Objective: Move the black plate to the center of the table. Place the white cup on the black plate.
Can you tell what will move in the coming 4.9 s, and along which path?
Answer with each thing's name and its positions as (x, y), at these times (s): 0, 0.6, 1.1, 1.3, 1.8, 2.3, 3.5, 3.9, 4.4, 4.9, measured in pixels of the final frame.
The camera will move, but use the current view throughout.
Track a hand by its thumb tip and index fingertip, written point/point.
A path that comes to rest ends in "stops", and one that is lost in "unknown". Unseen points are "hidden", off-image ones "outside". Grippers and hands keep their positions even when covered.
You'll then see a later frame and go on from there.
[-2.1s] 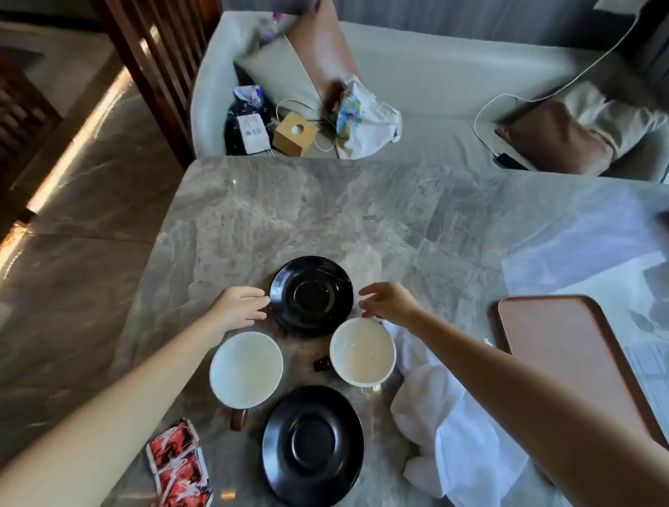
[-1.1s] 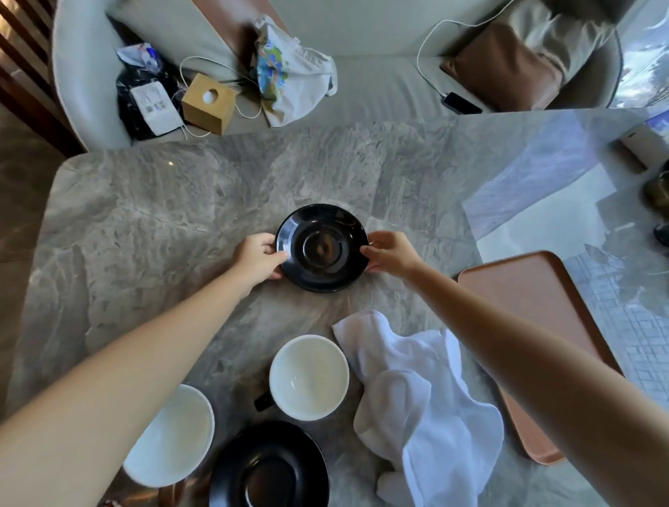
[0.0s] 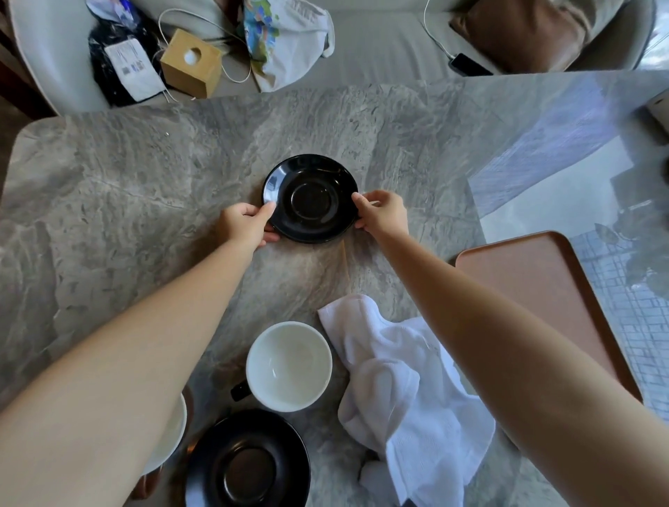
large black saucer: (249, 473) (249, 473) (249, 473) (249, 473) (258, 484) outside (368, 504) stops
left hand: (272, 199)/(266, 215) (268, 208)/(253, 212) (222, 480)/(228, 485) outside outside/(206, 506) outside outside/(311, 504) outside (258, 400)/(244, 385) (267, 376)/(259, 356)
right hand: (353, 192)/(356, 203) (367, 202)/(369, 203) (312, 452)/(306, 450) (307, 484)/(310, 457) (316, 497)/(311, 469) outside outside/(423, 506) outside/(420, 504) (336, 416)/(343, 377) (312, 375)/(304, 340)

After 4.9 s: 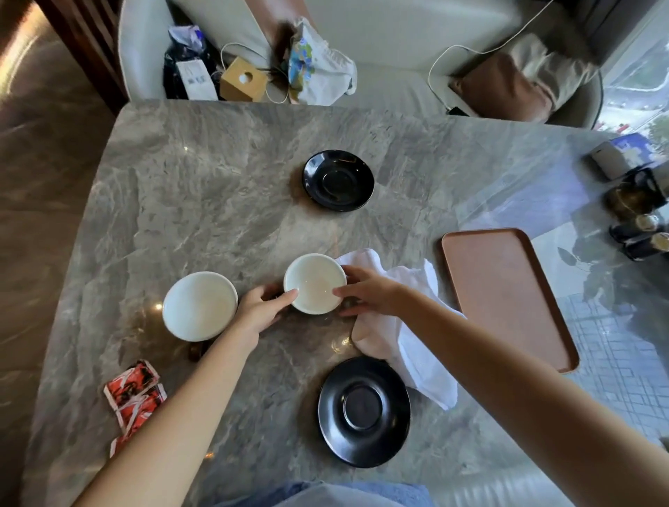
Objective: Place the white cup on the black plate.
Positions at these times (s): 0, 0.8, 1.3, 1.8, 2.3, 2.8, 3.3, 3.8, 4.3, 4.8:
white cup with black exterior: (315, 283) (332, 203) (344, 173) (342, 169) stops
white cup with brown handle: (200, 306) (200, 306) (200, 306) (200, 306) (200, 306) (200, 306) (200, 306) (202, 307) (219, 327) (308, 417)
left hand: (297, 291)/(288, 284) (313, 203)/(312, 205) (323, 171)/(319, 175) (325, 166)/(319, 171) (320, 162)/(313, 166) (295, 185)/(273, 178) (190, 285)/(174, 271) (197, 320)/(165, 315) (196, 324)/(195, 312) (286, 398)/(290, 385)
right hand: (331, 294)/(325, 273) (348, 212)/(342, 201) (361, 177)/(358, 172) (359, 172)/(358, 167) (357, 169)/(363, 168) (357, 199)/(366, 199) (259, 287)/(268, 279) (227, 312)/(231, 286) (230, 338)/(241, 305) (336, 412)/(322, 382)

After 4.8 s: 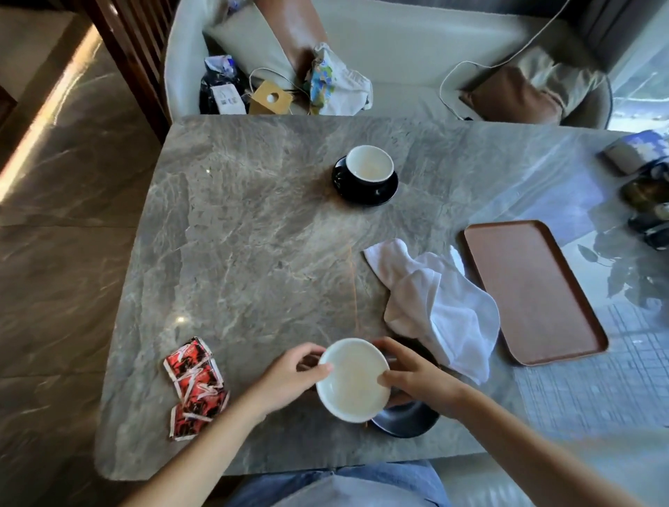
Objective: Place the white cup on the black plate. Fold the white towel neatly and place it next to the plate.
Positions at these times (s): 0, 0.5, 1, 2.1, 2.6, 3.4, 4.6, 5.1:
white cup with brown handle: (353, 379) (411, 393) (412, 385) stops
white towel: (441, 312) (441, 312) (441, 312) (448, 304) (493, 277) (331, 261) (280, 314) (284, 305)
left hand: (330, 366)/(332, 356) (388, 371)/(385, 357) (389, 361)/(387, 352) (441, 271)/(429, 249) (471, 226)/(459, 227) (211, 230)/(231, 224) (189, 342)/(193, 332) (203, 287)/(206, 288)
right hand: (377, 379)/(362, 352) (431, 393)/(418, 360) (431, 379)/(419, 352) (471, 280)/(470, 283) (514, 236)/(514, 234) (432, 194)/(412, 199) (373, 297)/(366, 292) (356, 260)/(346, 259)

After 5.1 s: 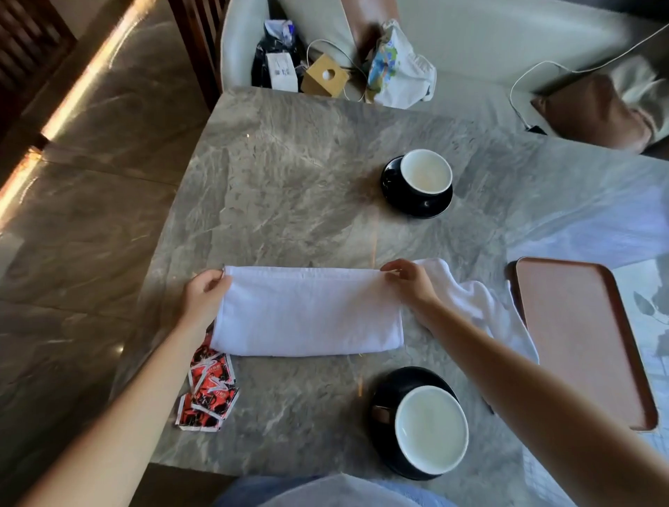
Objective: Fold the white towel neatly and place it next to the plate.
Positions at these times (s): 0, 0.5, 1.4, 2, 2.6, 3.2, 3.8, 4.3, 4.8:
white towel: (308, 312) (309, 307) (307, 310) (308, 309) (313, 298) (309, 286) (308, 284) stops
left hand: (229, 277)/(233, 279) (227, 269)/(230, 274) (299, 306)/(295, 279) (280, 303)/(262, 274) (287, 287)/(271, 251) (329, 300)/(331, 261) (284, 374)/(291, 357) (277, 347)/(282, 345) (284, 343)/(281, 346)
right hand: (392, 276)/(381, 273) (393, 268)/(384, 265) (306, 312)/(300, 282) (352, 316)/(349, 274) (351, 314)/(355, 271) (347, 344)/(342, 312) (357, 352)/(348, 346) (356, 341)/(349, 334) (351, 345)/(343, 332)

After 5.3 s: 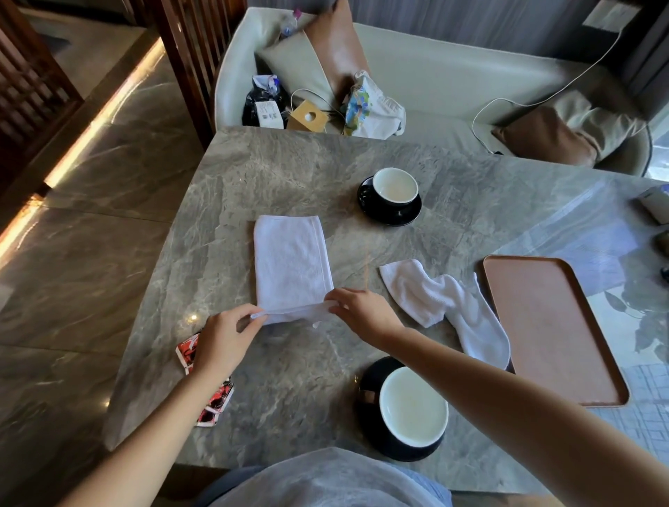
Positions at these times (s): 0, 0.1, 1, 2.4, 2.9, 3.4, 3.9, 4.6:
white towel: (293, 272) (292, 269) (311, 352) (306, 336) (303, 337) (307, 338) (308, 334) (305, 333)
left hand: (262, 316)/(265, 318) (264, 311)/(265, 316) (268, 319)/(274, 328) (268, 306)/(261, 309) (299, 354)/(289, 310) (287, 373)/(281, 307) (295, 374)/(294, 339) (292, 376)/(291, 360)
right hand: (330, 303)/(326, 298) (331, 298)/(329, 292) (338, 307)/(334, 322) (331, 296)/(339, 299) (307, 360)/(302, 308) (333, 365)/(317, 301) (324, 323)/(319, 321) (331, 363)/(329, 351)

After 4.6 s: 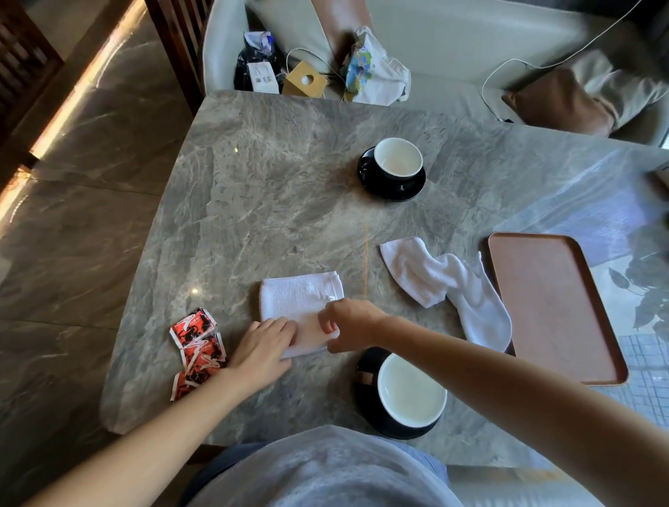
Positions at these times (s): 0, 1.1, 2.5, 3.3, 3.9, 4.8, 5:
white towel: (302, 314) (303, 318) (301, 317) (294, 318) (297, 314) (300, 304) (303, 292)
left hand: (290, 357)/(289, 341) (274, 327)/(267, 332) (263, 324)/(269, 299) (302, 330)/(283, 292) (306, 331)/(286, 302) (289, 302)/(281, 306) (296, 279)/(293, 280)
right hand: (329, 344)/(327, 332) (336, 302)/(336, 292) (331, 289)/(319, 270) (303, 330)/(298, 288) (302, 327)/(298, 289) (315, 310)/(310, 274) (325, 301)/(321, 272)

